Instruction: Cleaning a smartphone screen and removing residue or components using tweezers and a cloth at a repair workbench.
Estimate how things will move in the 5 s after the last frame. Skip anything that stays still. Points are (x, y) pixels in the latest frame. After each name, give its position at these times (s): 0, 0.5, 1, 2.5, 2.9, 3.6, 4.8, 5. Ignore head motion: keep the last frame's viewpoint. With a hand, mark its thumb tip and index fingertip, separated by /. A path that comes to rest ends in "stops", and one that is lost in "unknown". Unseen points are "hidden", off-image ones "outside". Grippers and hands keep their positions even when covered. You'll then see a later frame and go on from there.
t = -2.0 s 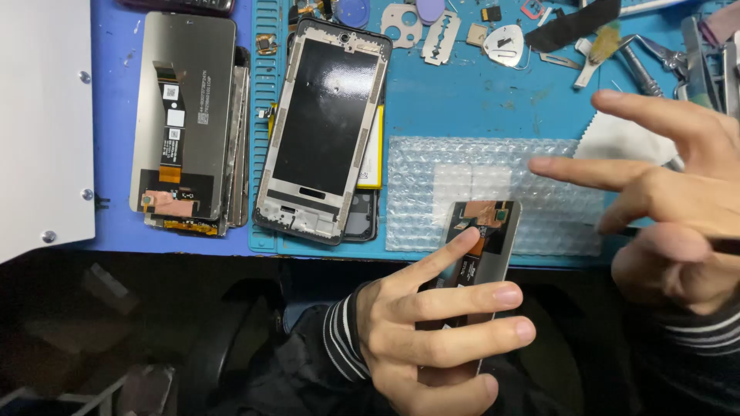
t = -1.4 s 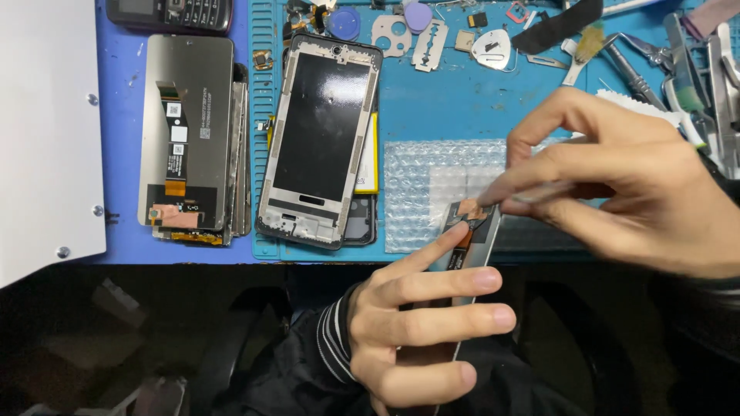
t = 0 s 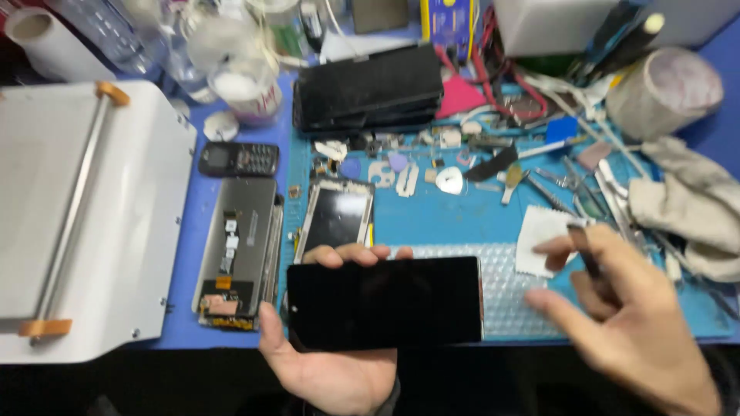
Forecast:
thin black smartphone display panel: (384, 303) (402, 305) (409, 303) (466, 325) (462, 337) (456, 344) (449, 326) (441, 318)
metal tweezers: (594, 266) (519, 331) (533, 333) (531, 236) (651, 263) (608, 303) (597, 314) (611, 323)
left hand: (265, 306)/(336, 263) (289, 291)/(361, 253) (281, 295)/(352, 247) (494, 390)/(502, 397) outside outside (481, 409)/outside (481, 407)/outside
right hand: (532, 305)/(538, 255) (482, 365)/(486, 255) (501, 362)/(497, 259) (518, 263)/(495, 246) (676, 248)/(639, 234) (589, 301)/(619, 280) (551, 289)/(580, 288) (582, 306)/(597, 300)

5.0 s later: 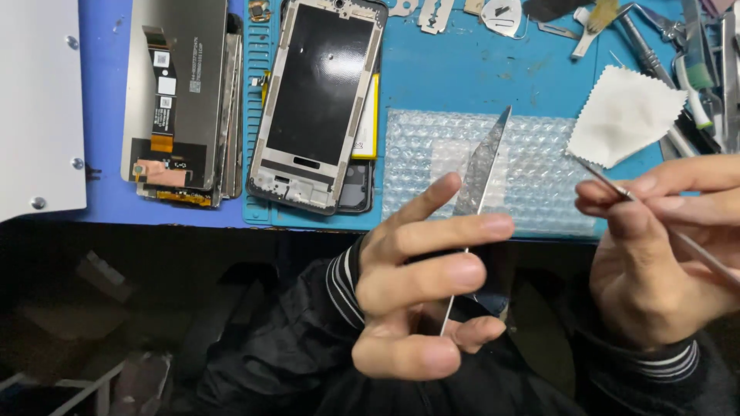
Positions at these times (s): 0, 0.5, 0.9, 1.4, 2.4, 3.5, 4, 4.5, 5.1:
thin black smartphone display panel: (469, 213) (467, 252) (450, 270) (459, 266) (451, 228) (542, 274) (372, 314) (507, 284) (460, 287)
metal tweezers: (668, 229) (598, 333) (529, 298) (638, 288) (572, 259) (594, 285) (663, 252) outside (624, 236)
left hand: (499, 319)/(447, 346) (505, 318)/(452, 343) (489, 332)/(433, 337) (499, 320)/(453, 314) (559, 272)/(598, 319) (446, 377)/(472, 169) (565, 411)/(589, 390) (569, 334)/(559, 379) (499, 322)/(494, 334)
right hand: (636, 205)/(660, 199) (568, 335)/(579, 326) (540, 329)/(543, 316) (708, 325)/(658, 285) (567, 303)/(507, 242) (564, 336)/(516, 261) (578, 359)/(488, 274) outside/(738, 183) (627, 240)/(664, 233)

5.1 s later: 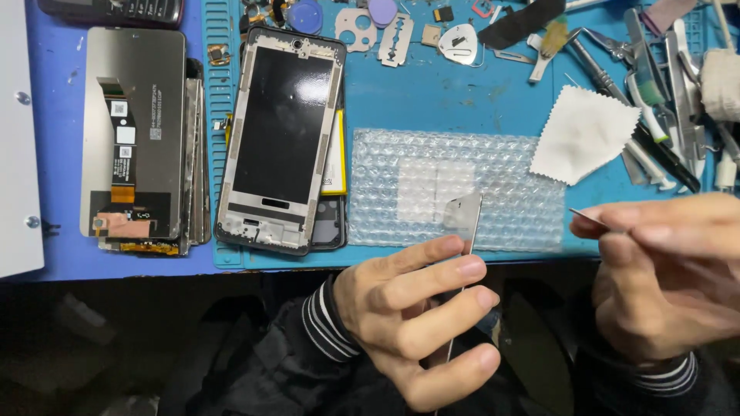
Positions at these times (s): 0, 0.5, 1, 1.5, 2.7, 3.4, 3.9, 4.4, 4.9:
thin black smartphone display panel: (449, 300) (448, 295) (448, 282) (447, 282) (446, 283) (447, 280) (447, 279) (446, 275) (444, 273)
metal tweezers: (619, 231) (548, 259) (516, 264) (621, 216) (540, 266) (538, 265) (536, 266) (532, 247) (538, 261)
left hand: (493, 335)/(487, 353) (492, 350)/(473, 316) (485, 342)/(477, 333) (483, 333)/(486, 335) (485, 326)/(489, 329) (479, 326)/(481, 331) (480, 319)/(480, 333) (474, 313)/(476, 330) (471, 317)/(471, 330)
right hand: (623, 235)/(660, 226) (588, 299)/(552, 261) (553, 301)/(528, 270) (650, 234)/(617, 234) (560, 271)/(524, 276) (555, 276)/(520, 274) (554, 275)/(517, 273) (539, 272)/(534, 244) (555, 266)/(515, 265)

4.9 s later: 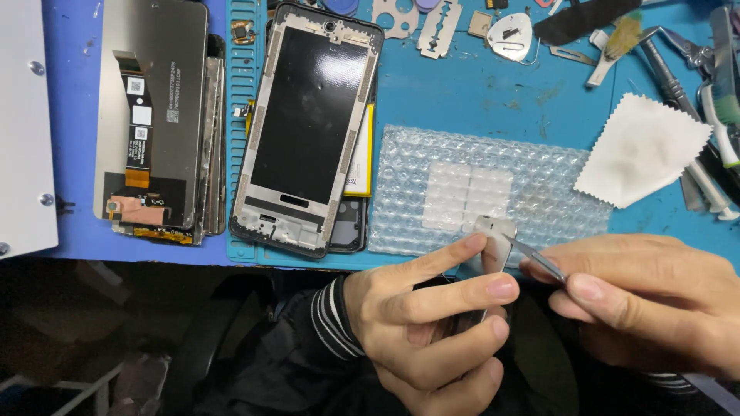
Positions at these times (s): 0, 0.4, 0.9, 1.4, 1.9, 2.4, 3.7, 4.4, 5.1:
metal tweezers: (567, 282) (566, 284) (568, 280) (682, 251) (656, 242) (638, 277) (597, 284) (584, 281) (581, 285)
left hand: (498, 348)/(501, 369) (498, 344)/(504, 371) (499, 356)/(502, 372) (503, 349)/(503, 371) (514, 345)/(517, 377) (514, 346)/(516, 372) (510, 351)/(512, 367) (505, 335)/(504, 368) (505, 341)/(504, 367)
right hand: (585, 290)/(539, 282) (582, 293)/(537, 282) (583, 291)/(541, 283) (659, 235)/(676, 217) (607, 229)/(660, 219) (593, 259)/(644, 248) (579, 285)/(629, 283) (571, 294)/(619, 287) (570, 300)/(616, 292)

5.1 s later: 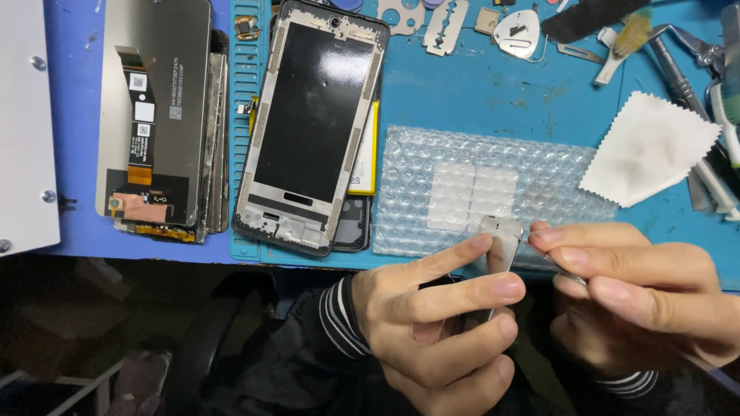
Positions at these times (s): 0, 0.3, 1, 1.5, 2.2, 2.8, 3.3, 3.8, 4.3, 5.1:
thin black smartphone display panel: (479, 297) (479, 298) (496, 307) (498, 309) (497, 311) (497, 310) (494, 341) (491, 349) (488, 304) (320, 299)
metal tweezers: (585, 283) (584, 283) (618, 284) (609, 292) (607, 284) (605, 272) (689, 235) (611, 349) (704, 399) (622, 329)
left hand: (509, 340)/(508, 366) (513, 332)/(512, 368) (534, 358)/(555, 379) (533, 366)/(550, 379) (529, 368)/(545, 381) (528, 367)/(542, 377) (535, 378)/outside (524, 382)/outside (501, 306)/(501, 367) (482, 320)/(292, 205)
right hand: (575, 298)/(620, 290) (566, 299)/(613, 293) (592, 311)/(656, 301) (591, 322)/(626, 306) (597, 310)/(639, 299) (589, 284)/(635, 277) (677, 232)/(685, 213) outside/(572, 360) outside/(571, 290) (543, 274)/(516, 222)

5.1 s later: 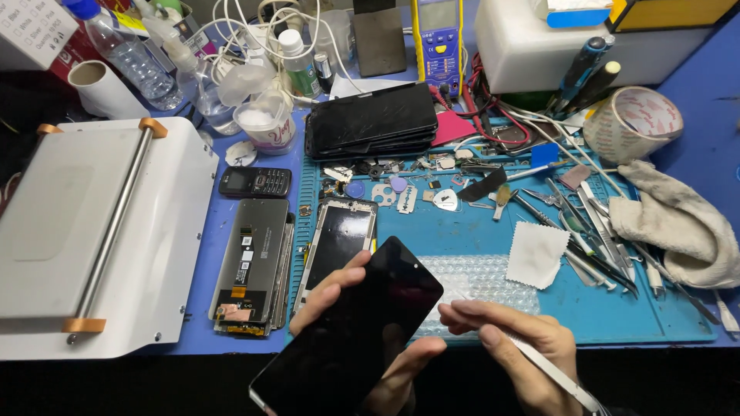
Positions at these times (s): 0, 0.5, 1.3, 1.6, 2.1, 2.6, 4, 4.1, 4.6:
thin black smartphone display panel: (347, 335) (402, 296) (398, 281) (396, 283) (397, 288) (406, 286) (472, 309) (480, 305) (519, 275)
metal tweezers: (543, 365) (503, 301) (515, 296) (515, 296) (508, 294) (510, 291) (568, 302) (582, 289) (572, 207)
left hand: (436, 348)/(334, 285) (428, 299)/(399, 245) (431, 284)/(392, 244) (439, 290)/(385, 243) (460, 302)/(388, 245) (474, 309)/(392, 241) (492, 361)/(434, 362) (482, 383)/(434, 377) outside/(462, 410)
right hand: (484, 336)/(459, 306) (454, 348)/(466, 237) (495, 288)/(463, 247) (500, 286)/(461, 249) (481, 299)/(458, 245) (480, 303)/(466, 242) (532, 298)/(513, 229) (533, 285)/(532, 211) (528, 235)/(504, 165)

